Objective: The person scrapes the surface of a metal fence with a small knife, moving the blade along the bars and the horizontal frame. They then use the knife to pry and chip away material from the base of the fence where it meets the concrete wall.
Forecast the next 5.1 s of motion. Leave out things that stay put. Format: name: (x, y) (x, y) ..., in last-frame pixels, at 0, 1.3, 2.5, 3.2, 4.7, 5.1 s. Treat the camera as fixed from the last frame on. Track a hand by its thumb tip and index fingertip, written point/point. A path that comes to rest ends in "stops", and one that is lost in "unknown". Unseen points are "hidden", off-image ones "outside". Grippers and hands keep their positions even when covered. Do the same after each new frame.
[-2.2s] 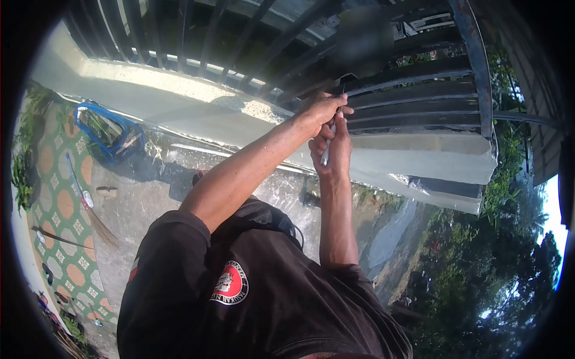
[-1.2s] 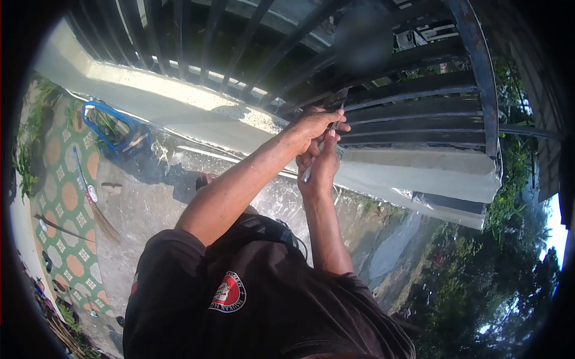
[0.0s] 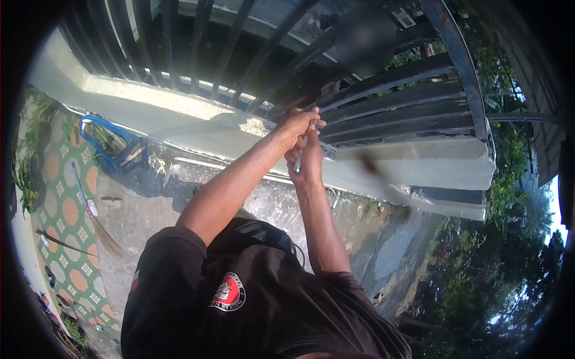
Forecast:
small white-handled knife: (305, 139) (325, 148) (307, 145) (308, 149) (299, 154) (299, 153)
left hand: (320, 105)/(322, 116) (334, 109)/(336, 119) (323, 112)/(324, 122) (318, 115)/(320, 125) (301, 120)/(306, 128) (305, 117)/(310, 126)
right hand: (316, 125)/(303, 133) (329, 135)/(316, 144) (317, 134)/(304, 141) (314, 137)/(301, 144) (295, 143)/(292, 143) (296, 139)/(293, 139)

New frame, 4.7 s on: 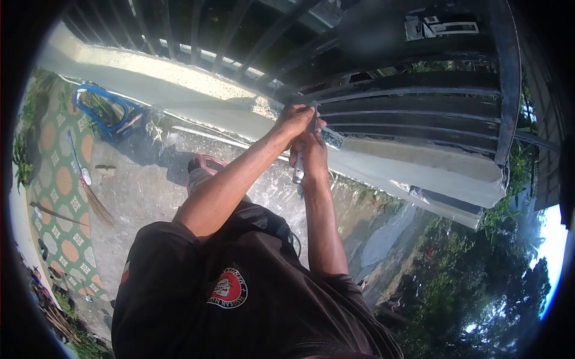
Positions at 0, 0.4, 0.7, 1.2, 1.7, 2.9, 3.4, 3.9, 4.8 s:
small white-handled knife: (305, 144) (306, 144) (318, 141) (305, 140) (305, 137) (315, 137) (310, 137) (311, 140) (315, 134)
left hand: (313, 106)/(316, 115) (317, 104)/(321, 114) (333, 101)/(336, 112) (319, 102)/(320, 114) (317, 101)/(318, 112) (326, 98)/(329, 113) (320, 100)/(321, 113) (324, 101)/(323, 115) (324, 96)/(325, 107)
right hand: (303, 133)/(300, 132) (305, 129)/(301, 128) (315, 127)/(312, 128) (304, 127)/(302, 127) (303, 125)/(300, 125) (314, 128)/(310, 132) (308, 126)/(304, 131) (310, 128)/(303, 131) (312, 120)/(306, 124)

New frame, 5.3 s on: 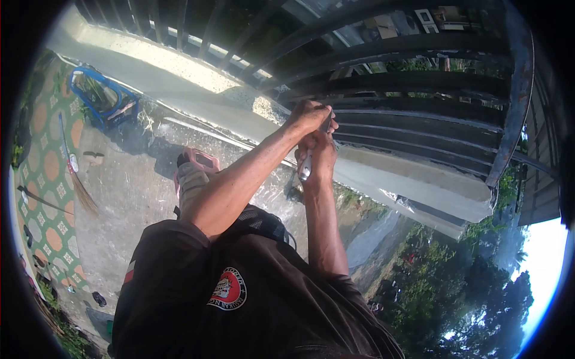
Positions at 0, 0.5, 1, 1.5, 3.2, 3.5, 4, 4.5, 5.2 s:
small white-handled knife: (316, 144) (330, 148) (334, 149) (328, 151) (327, 153) (326, 153) (327, 162) (327, 151) (348, 159)
left hand: (330, 105)/(331, 116) (347, 107)/(348, 120) (343, 114)/(345, 124) (342, 117)/(343, 127) (334, 134)/(327, 140) (329, 133)/(323, 141) (341, 133)/(332, 142) (349, 127)/(339, 111) (378, 133)/(370, 115)
right hand: (316, 129)/(314, 130) (330, 137)/(327, 135) (336, 139)/(330, 142) (335, 137)/(325, 136) unknown

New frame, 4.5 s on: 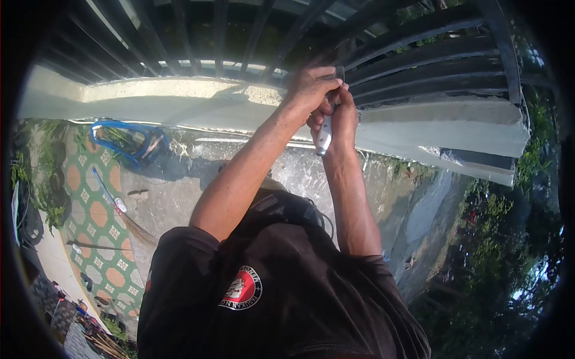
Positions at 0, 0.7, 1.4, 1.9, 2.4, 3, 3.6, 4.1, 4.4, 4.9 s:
small white-handled knife: (330, 112) (348, 110) (340, 113) (332, 112) (337, 112) (351, 110) (372, 104) (368, 103) (373, 101) (412, 91)
left hand: (341, 82)/(330, 72) (364, 75)/(356, 63) (352, 76)/(343, 64) (343, 79)/(333, 68) (348, 78)/(341, 65) (363, 73)/(353, 59) (381, 65)/(367, 50) (387, 61)/(378, 51) (388, 59)/(379, 50) (436, 55)/(416, 34)
right hand: (343, 86)/(332, 94) (363, 84)/(348, 91) (355, 86)/(340, 95) (345, 89)/(328, 98) (352, 88)/(330, 102) (364, 87)/(348, 92) (383, 75)/(371, 82) (397, 78)/(380, 85) (401, 75)/(384, 85) (441, 65)/(420, 70)

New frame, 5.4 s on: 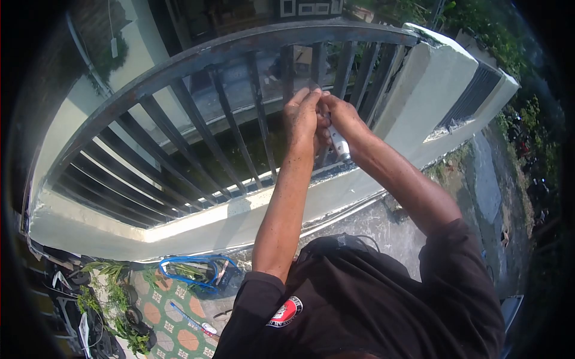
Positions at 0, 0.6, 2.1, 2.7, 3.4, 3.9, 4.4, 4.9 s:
small white-handled knife: (330, 125) (330, 141) (358, 123) hidden hidden hidden hidden (320, 155)
left hand: (319, 93)/(323, 102) (318, 113)/(320, 111) (250, 19)/(225, 43) (237, 18)/(224, 28) (246, 24)/(230, 36) (243, 22)/(226, 34) unknown
right hand: (325, 95)/(321, 109) (325, 115)/(321, 130) (356, 119)/(344, 92) (347, 80)/(317, 51) (334, 100)/(312, 66) (331, 126)/(313, 100) unknown

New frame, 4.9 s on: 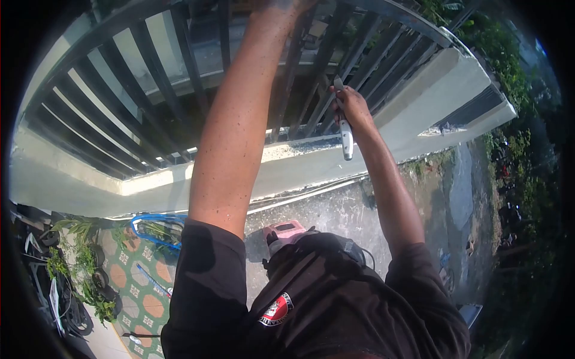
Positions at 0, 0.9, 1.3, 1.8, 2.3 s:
small white-handled knife: (343, 118) (353, 105) (348, 115) (362, 96) (362, 98)
right hand: (343, 91)/(331, 93) (353, 79)/(348, 72) (350, 84)/(344, 77) (356, 67)/(350, 61) (354, 69)/(349, 62)

